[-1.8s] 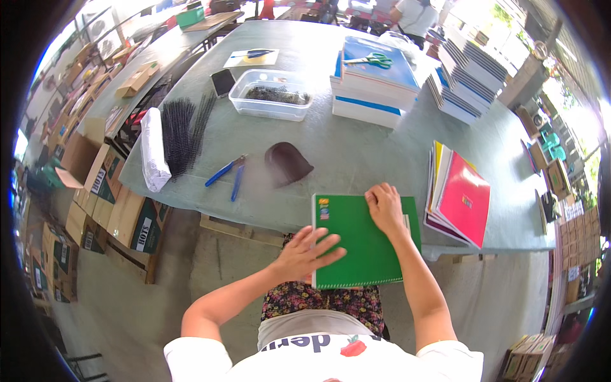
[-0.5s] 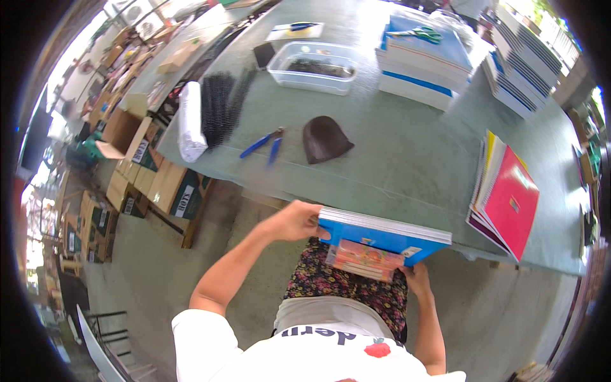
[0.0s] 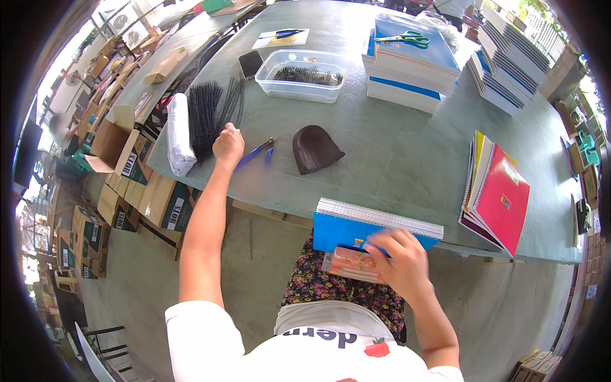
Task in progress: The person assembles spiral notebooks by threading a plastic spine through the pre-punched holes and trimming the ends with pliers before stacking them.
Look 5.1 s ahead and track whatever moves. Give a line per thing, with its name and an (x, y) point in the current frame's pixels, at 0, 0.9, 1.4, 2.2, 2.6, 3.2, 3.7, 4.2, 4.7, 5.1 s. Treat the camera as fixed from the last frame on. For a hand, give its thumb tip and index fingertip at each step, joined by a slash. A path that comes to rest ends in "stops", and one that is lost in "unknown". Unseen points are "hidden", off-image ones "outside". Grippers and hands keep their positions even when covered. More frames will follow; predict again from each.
light blue notebook: (368, 235) (384, 242) (388, 245) (384, 242) (382, 241) (382, 238) (390, 240) (360, 237) stops
dark brown curved pad: (316, 149) (316, 149) (316, 149) (316, 149) (316, 149) (316, 149) (323, 142) (319, 236) (324, 238) (321, 215)
black plastic spiral coil: (238, 115) (300, 232) (285, 223) (307, 223) (273, 251) (295, 220) (282, 213) (295, 208) (298, 210) (339, 217)
left hand: (236, 128)/(228, 131) (300, 242)/(310, 232) (295, 232)/(286, 222) (306, 221)/(305, 208) (302, 219)/(298, 238) (308, 222)/(302, 212) (314, 136)/(305, 107) (300, 230)/(309, 219) (305, 229)/(315, 220) (318, 225)/(326, 218)
right hand: (367, 251)/(373, 243) (324, 224)/(334, 218) (329, 230)/(332, 226) (323, 227)/(321, 218) (325, 230)/(321, 224) (321, 227)/(323, 216) (341, 222)/(342, 214) (356, 233)/(354, 223) stops

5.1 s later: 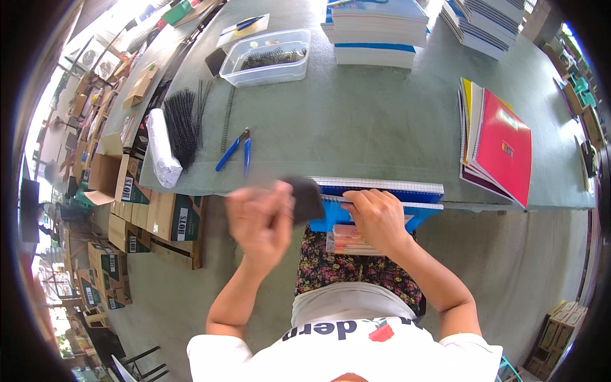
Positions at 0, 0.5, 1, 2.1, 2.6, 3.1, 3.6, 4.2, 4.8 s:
light blue notebook: (355, 214) (376, 216) (376, 214) (409, 214) (428, 218) (398, 219) (375, 218) (354, 218) (366, 225)
dark brown curved pad: (302, 200) (306, 187) (337, 219) (367, 191) (396, 194) (360, 127) (343, 137) stops
black plastic spiral coil: (325, 198) (338, 194) (285, 194) (360, 193) (374, 197) (364, 196) (362, 198) (352, 197) (355, 191)
left hand: (304, 211)/(309, 201) (284, 183)/(281, 168) (324, 207)/(331, 195) (361, 193)/(363, 180) (381, 184)/(391, 169) (344, 110)/(338, 98) (425, 222)/(423, 214) (420, 222)/(422, 215) (243, 158)/(237, 142)
right hand: (346, 210)/(346, 197) (379, 208)/(376, 199) (377, 206)/(373, 200) (409, 211)/(407, 204) (431, 197)/(405, 204) (411, 202)/(397, 204) (403, 221)/(401, 219) (409, 222)/(409, 221) (298, 200)/(298, 186)

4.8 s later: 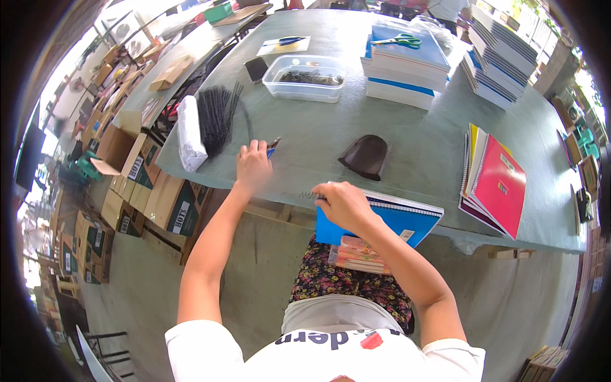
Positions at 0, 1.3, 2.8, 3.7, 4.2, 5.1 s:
light blue notebook: (382, 223) (384, 224) (537, 222) (533, 216) stops
dark blue notebook: (396, 206) (396, 206) (396, 206) (395, 224) stops
blue-handled cutting pliers: (270, 149) (304, 226) (294, 146) stops
black plastic spiral coil: (370, 201) (377, 205) (523, 208) (522, 210) hidden hidden
black plastic spiral coil: hidden (242, 129) (228, 139) (192, 192) (310, 219) (317, 205)
left hand: (264, 162)/(261, 146) (313, 227)/(312, 235) (235, 141)/(224, 148) (160, 173)/(177, 173) (309, 222)/(310, 209) (337, 214)/(330, 214)
right hand: (315, 205)/(315, 193) (326, 204)/(326, 194) (521, 226)/(524, 217) (350, 220)/(339, 208) (346, 238)/(335, 213) (344, 241)/(339, 224)

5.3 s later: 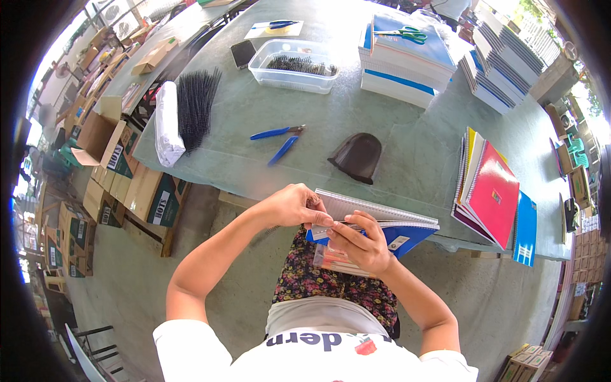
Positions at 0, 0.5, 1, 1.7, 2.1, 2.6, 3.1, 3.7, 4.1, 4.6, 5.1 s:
dark blue notebook: (390, 236) (386, 236) (383, 231) (384, 234) (372, 230) (364, 226) (366, 231) (365, 232) (374, 231) (381, 234) (389, 236)
dark brown curved pad: (357, 157) (357, 157) (357, 157) (357, 157) (357, 157) (292, 202) (305, 205) (323, 238) (320, 210) (345, 204) (371, 219)
black plastic spiral coil: (275, 229) (292, 197) (302, 213) (298, 207) (282, 206) (328, 204) (325, 205) (294, 203) (301, 198) (355, 213) (375, 220)
left hand: (332, 224)/(319, 223) (312, 195)/(307, 190) (307, 215)/(305, 198) (296, 215)/(290, 207) (324, 175)/(311, 168) (299, 203)/(303, 177) (289, 207)/(299, 192) (310, 233)/(323, 222) (317, 208)/(325, 193) (330, 194)/(331, 176) (358, 209)/(369, 199)
right hand: (336, 246)/(330, 234) (329, 233)/(327, 221) (325, 207)/(323, 198) (328, 215)/(325, 208) (320, 210)/(320, 200) (363, 219)/(367, 212) (363, 225)/(362, 217) (352, 227)/(356, 219) (374, 229)/(376, 224) (402, 244)/(405, 233) (400, 240)/(402, 230)

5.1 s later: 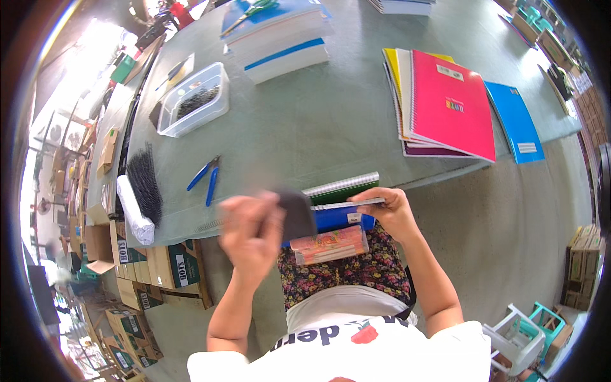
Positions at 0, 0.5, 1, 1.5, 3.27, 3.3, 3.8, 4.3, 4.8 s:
dark blue notebook: (329, 218) (339, 216) (354, 214) (316, 224) (300, 228) (300, 227) (324, 214) (317, 231) (340, 179)
dark brown curved pad: (294, 214) (310, 206) (324, 197) (298, 159) (289, 161) stops
blue-handled cutting pliers: (207, 176) (207, 176) (207, 176) (207, 176) (231, 248) (232, 247) (229, 256) (207, 210) (193, 178)
black plastic spiral coil: (313, 207) (294, 211) (296, 209) (312, 206) (292, 206) (296, 205) (305, 201) (302, 223) (367, 137)
left hand: (276, 211)/(275, 199) (297, 202)/(297, 185) (336, 216)/(344, 202) (293, 138)/(290, 126) (247, 248)/(256, 236) (247, 246)/(257, 235) (245, 238)/(267, 244) (244, 210)/(242, 209) (207, 178)/(193, 174)
right hand: (358, 210)/(352, 201) (352, 206)/(348, 200) (372, 184)/(346, 200) (355, 208)/(350, 198) (249, 218)/(238, 210) (250, 219)/(238, 211) (256, 215)/(256, 207) (258, 237)/(252, 229) (399, 174)/(390, 161)

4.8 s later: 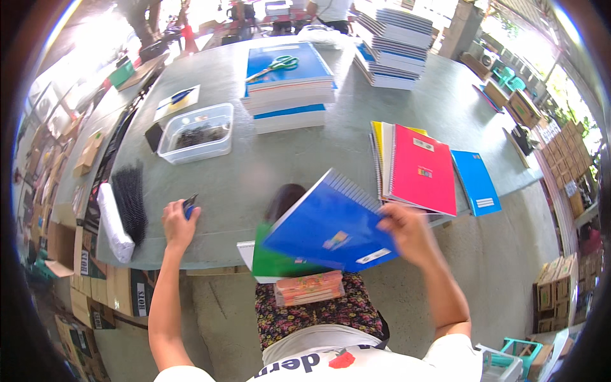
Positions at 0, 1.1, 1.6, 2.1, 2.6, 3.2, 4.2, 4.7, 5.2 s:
dark blue notebook: (334, 227) (408, 173) stops
green notebook: (282, 263) (318, 254) (281, 262) (281, 262) (298, 259) (294, 262) (293, 261) (302, 260) (301, 259)
dark brown curved pad: (286, 201) (286, 201) (286, 201) (286, 201) (286, 201) (286, 201) (286, 201) (283, 201) (236, 256)
black plastic spiral coil: (361, 195) (378, 160) stops
black plastic spiral coil: hidden (119, 214) (195, 299) (200, 290) (224, 260) (236, 257) (235, 252) (232, 251) (254, 247)
left hand: (196, 210)/(183, 203) (96, 228)/(96, 229) (191, 266)/(194, 262) (211, 277)/(208, 266) (229, 267)/(210, 240) (240, 254)/(240, 257) (229, 263)/(225, 260) (281, 187)/(280, 157) (218, 254)/(211, 240)
right hand: (381, 226)/(376, 215) (381, 215)/(374, 212) (326, 301)/(323, 304) (305, 374)/(288, 370) (262, 249)/(257, 241) (264, 252)/(252, 244) (242, 245)/(245, 234) (244, 249)/(241, 235) (307, 250)/(314, 243)

